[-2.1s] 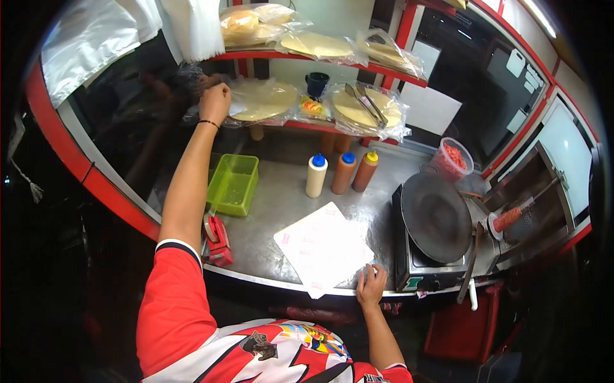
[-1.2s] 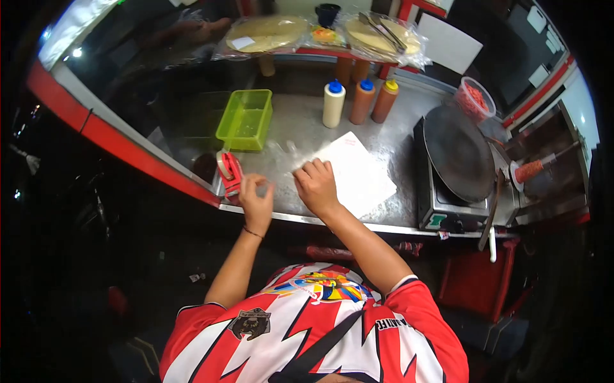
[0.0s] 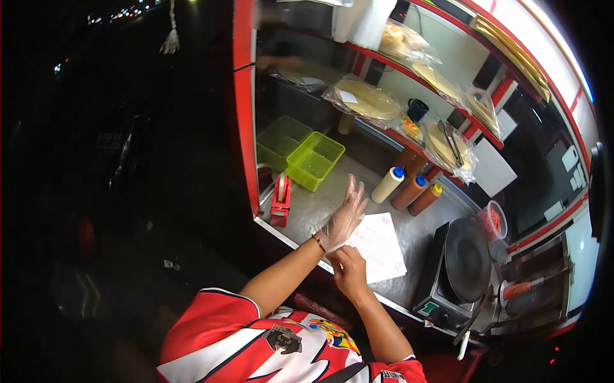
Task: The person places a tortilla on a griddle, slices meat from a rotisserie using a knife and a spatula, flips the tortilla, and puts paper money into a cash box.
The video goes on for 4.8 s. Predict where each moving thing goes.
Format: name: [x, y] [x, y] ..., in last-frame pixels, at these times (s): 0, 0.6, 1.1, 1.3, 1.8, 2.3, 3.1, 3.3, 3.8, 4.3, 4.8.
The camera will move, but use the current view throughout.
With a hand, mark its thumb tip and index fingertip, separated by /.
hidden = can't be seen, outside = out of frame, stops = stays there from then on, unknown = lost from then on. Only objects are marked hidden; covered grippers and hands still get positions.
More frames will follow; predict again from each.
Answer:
metal tongs: [451, 144] [451, 144] [451, 144] [451, 144] [459, 175] [390, 257] [397, 258] stops
left hand: [342, 191]/[360, 182] [361, 220]/[421, 239] [381, 263]/[426, 283] [405, 253]/[422, 260] [434, 143]/[436, 139] [456, 157]/[455, 150] [456, 161]/[456, 155] [456, 164]/[455, 160] stops
right hand: [332, 259]/[330, 257] [363, 255]/[360, 251] [363, 259]/[361, 264] [445, 197]/[449, 192] [456, 207]/[457, 210] [384, 286]/[388, 280] [399, 310]/[402, 305] [395, 311]/[398, 306] [395, 312]/[398, 306] stops

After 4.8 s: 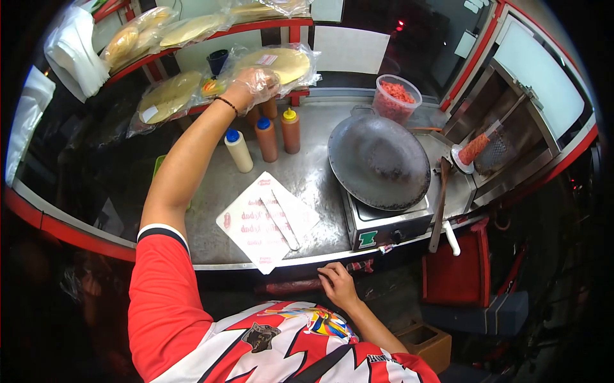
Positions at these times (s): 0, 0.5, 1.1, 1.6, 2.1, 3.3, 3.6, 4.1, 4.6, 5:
round tortilla: hidden hidden hidden hidden hidden [260, 58] [258, 62] [253, 74] [257, 103] [378, 167]
left hand: [276, 87]/[272, 84] [281, 84]/[275, 82] [287, 79]/[286, 74] [243, 72]/[238, 73] [263, 77]/[258, 78] [281, 65]/[273, 60] [238, 51]/[250, 40] [228, 67]/[241, 50] [306, 99]/[315, 82] [389, 162]/[390, 148]

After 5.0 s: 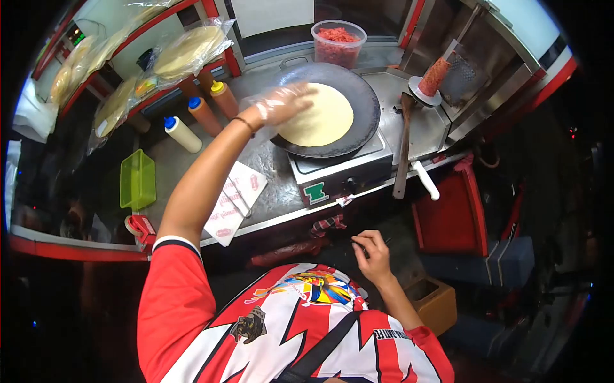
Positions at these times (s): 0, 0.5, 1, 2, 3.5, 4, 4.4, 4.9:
left hand: [312, 105]/[315, 90] [334, 113]/[335, 93] [240, 240]/[251, 242] [213, 261]/[218, 257] [293, 231]/[301, 235] [280, 235]/[290, 239] [356, 211]/[362, 223] [419, 185]/[420, 196]
right hand: [356, 245]/[355, 238] [403, 189]/[416, 175] [374, 174]/[378, 157] [172, 351]/[132, 382] [297, 308]/[267, 315] [298, 292]/[263, 283] [415, 205]/[412, 184] [449, 187]/[446, 171]

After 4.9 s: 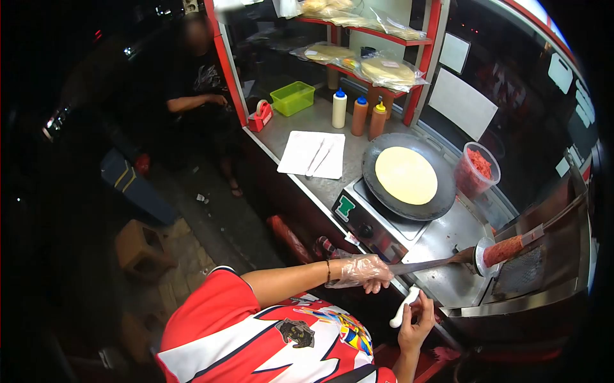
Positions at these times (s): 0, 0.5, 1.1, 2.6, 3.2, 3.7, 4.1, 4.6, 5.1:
long wooden spatula: [427, 264] [428, 265] [426, 265] [420, 250] [460, 259] [458, 264] [460, 272] [459, 274] [466, 268]
long white-handled knife: [406, 304] [405, 306] [406, 306] [399, 301] [391, 373] [512, 256] [504, 261] [508, 252] [480, 274]
left hand: [392, 275]/[383, 286] [385, 274]/[378, 286] [387, 274]/[379, 287] [385, 277]/[388, 264] [424, 281]/[419, 282] [426, 291]/[415, 294] [430, 299]/[415, 299] [433, 300]/[418, 300] [446, 294]/[430, 294]
right hand: [406, 307]/[418, 291] [405, 310]/[415, 295] [403, 311]/[412, 297] [406, 307]/[403, 305] outside [467, 297]/[474, 297] [457, 296]/[467, 297] [462, 290]/[470, 291] [439, 312]/[451, 310]

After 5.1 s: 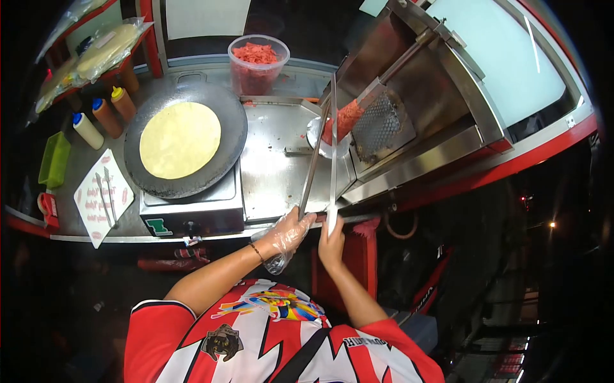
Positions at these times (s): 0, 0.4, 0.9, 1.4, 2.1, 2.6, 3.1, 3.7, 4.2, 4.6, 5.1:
long wooden spatula: [314, 161] [314, 151] [313, 166] [314, 161] [295, 155] [296, 177] [297, 169] [301, 158] [296, 171] [298, 180] [301, 166]
long white-handled knife: [334, 153] [333, 181] [339, 125] [335, 164] [352, 155] [356, 90] [338, 129] [334, 159] [363, 159] [355, 101] [335, 151]
left hand: [316, 214]/[301, 221] [309, 194]/[306, 211] [313, 222]/[306, 230] [313, 203]/[311, 220] [290, 204]/[280, 217] [291, 242]/[283, 252] [295, 230]/[287, 241] [304, 207]/[299, 218] [290, 235]/[284, 244] [297, 247]/[288, 254] [304, 228]/[295, 235]
right hand: [326, 221]/[335, 210] [340, 257]/[347, 245] [330, 198]/[338, 188] [339, 237]/[348, 226] [355, 246]/[362, 235] [337, 158]/[348, 149] [326, 200]/[334, 191] [345, 230]/[353, 220] [367, 250]/[371, 240] [333, 177]/[343, 168] [325, 219]/[334, 208]

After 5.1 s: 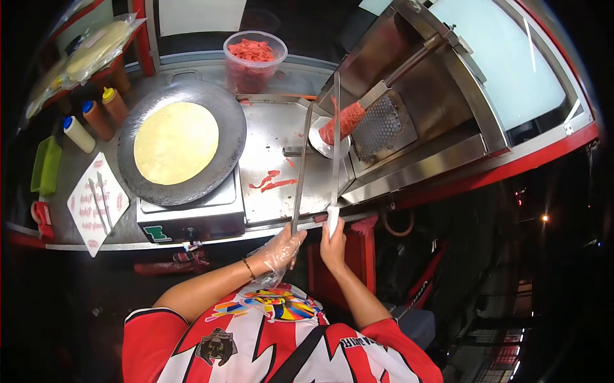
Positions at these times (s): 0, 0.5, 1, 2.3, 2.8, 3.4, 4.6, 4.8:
long wooden spatula: [302, 169] [303, 163] [302, 183] [305, 159] [306, 153] [299, 171] [305, 169] [305, 171]
long white-handled knife: [336, 151] [337, 175] [363, 96] [335, 166] [352, 196] [359, 177] [338, 149] [338, 125]
left hand: [307, 231]/[297, 238] [310, 218]/[303, 223] [307, 251]/[297, 256] [315, 213]/[304, 219] [315, 202]/[307, 209] [295, 234]/[289, 239] [312, 233]/[303, 237] [314, 233]/[303, 236]
right hand: [326, 220]/[335, 209] [352, 243]/[357, 233] [344, 165]/[353, 156] [341, 235]/[348, 225] [372, 263]/[378, 255] [371, 262]/[373, 254] [324, 223]/[332, 213] [330, 199]/[338, 189]

